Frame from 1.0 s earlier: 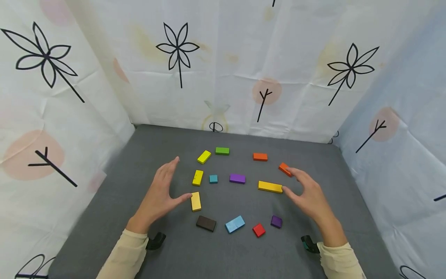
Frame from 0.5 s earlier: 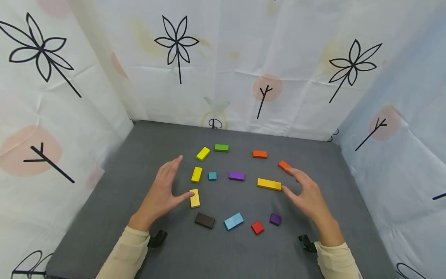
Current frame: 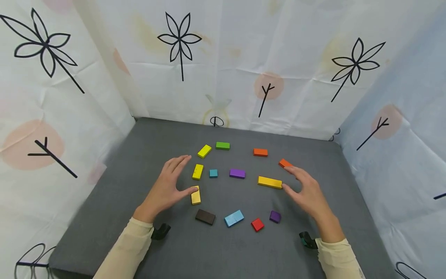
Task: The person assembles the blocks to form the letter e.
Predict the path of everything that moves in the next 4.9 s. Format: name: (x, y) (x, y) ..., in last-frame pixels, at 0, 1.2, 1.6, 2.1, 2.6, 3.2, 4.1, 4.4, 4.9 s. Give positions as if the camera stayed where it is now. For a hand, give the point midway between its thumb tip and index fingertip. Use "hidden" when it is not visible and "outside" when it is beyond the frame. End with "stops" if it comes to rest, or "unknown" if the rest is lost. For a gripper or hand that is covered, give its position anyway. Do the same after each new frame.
long yellow block: (270, 182) (270, 182) (270, 182) (270, 182) (270, 180) (270, 180) (263, 175) (261, 175) (257, 174)
left hand: (192, 174) (222, 173) (228, 173) (233, 173) stops
right hand: (283, 179) (271, 181) (270, 181) (270, 182) (270, 182) (270, 182) (263, 177) (262, 177) (257, 176)

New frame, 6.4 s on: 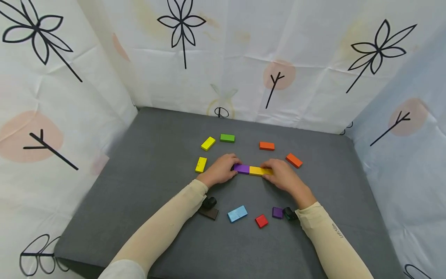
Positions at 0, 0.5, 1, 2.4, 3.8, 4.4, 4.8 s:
left hand: (239, 169) (239, 169) (249, 174) (258, 185) stops
right hand: (261, 173) (261, 173) (262, 172) (263, 173) (292, 155) stops

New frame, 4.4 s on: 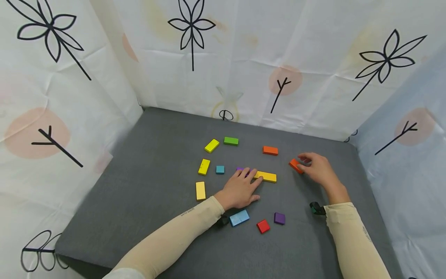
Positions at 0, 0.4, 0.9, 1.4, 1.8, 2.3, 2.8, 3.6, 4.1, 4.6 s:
orange block: (297, 166) (297, 166) (296, 166) (296, 165) (294, 165) (291, 164) (288, 163) (281, 163) (279, 164) (276, 165)
right hand: (298, 162) (297, 163) (296, 164) (295, 163) (293, 163) (290, 163) (286, 163) (280, 162) (277, 162) (274, 164)

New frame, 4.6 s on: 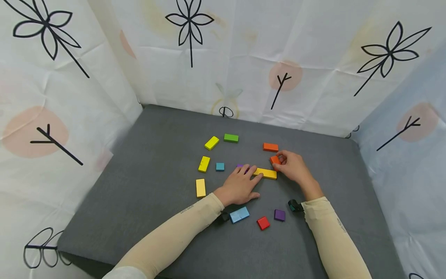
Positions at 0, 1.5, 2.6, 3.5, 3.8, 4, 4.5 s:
right hand: (275, 161) (273, 162) (274, 159) (276, 145) (275, 144) (274, 143) (270, 144)

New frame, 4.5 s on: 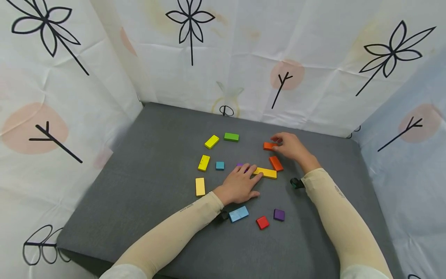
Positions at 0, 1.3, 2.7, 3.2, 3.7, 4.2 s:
orange block: (270, 146) (270, 145) (263, 150) stops
right hand: (271, 144) (269, 144) (261, 149) stops

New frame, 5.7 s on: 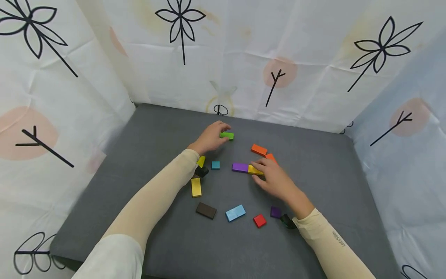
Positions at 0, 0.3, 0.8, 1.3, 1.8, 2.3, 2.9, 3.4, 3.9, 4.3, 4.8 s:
green block: (226, 136) (226, 136) (227, 136) (227, 135) (227, 136) (229, 137) (234, 140) (239, 141) (241, 143) stops
left hand: (229, 134) (225, 135) (226, 135) (226, 134) (225, 135) (228, 136) (233, 140) (237, 140) (240, 143) stops

